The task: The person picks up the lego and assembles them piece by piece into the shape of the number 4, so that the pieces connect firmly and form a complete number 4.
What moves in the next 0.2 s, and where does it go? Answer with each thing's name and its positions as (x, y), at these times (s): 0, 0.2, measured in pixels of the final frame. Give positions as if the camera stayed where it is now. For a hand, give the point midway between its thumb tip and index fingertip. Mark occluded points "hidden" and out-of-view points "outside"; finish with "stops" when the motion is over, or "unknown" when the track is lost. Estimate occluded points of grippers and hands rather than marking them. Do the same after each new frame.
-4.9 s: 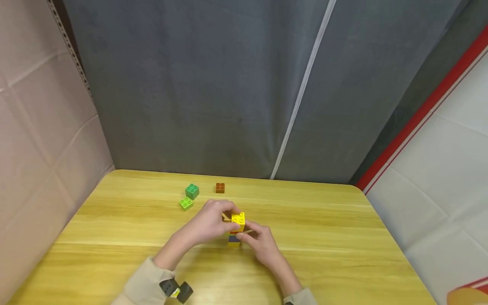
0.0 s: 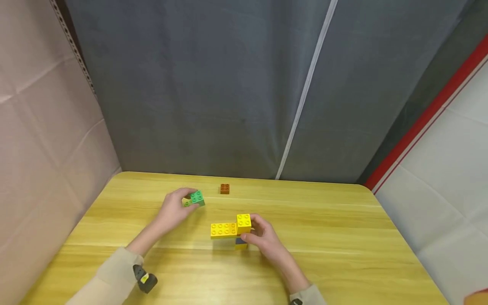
dark green square lego brick: (197, 198) (199, 209)
left hand: (196, 199) (199, 210)

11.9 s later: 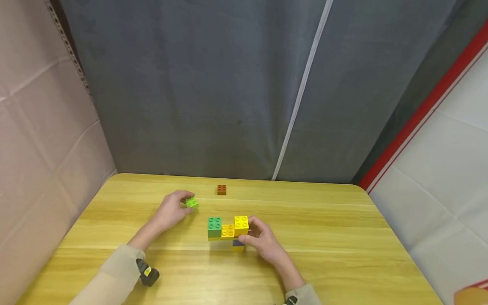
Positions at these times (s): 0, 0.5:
lime green flat lego brick: (191, 202) (208, 198)
left hand: (192, 203) (209, 199)

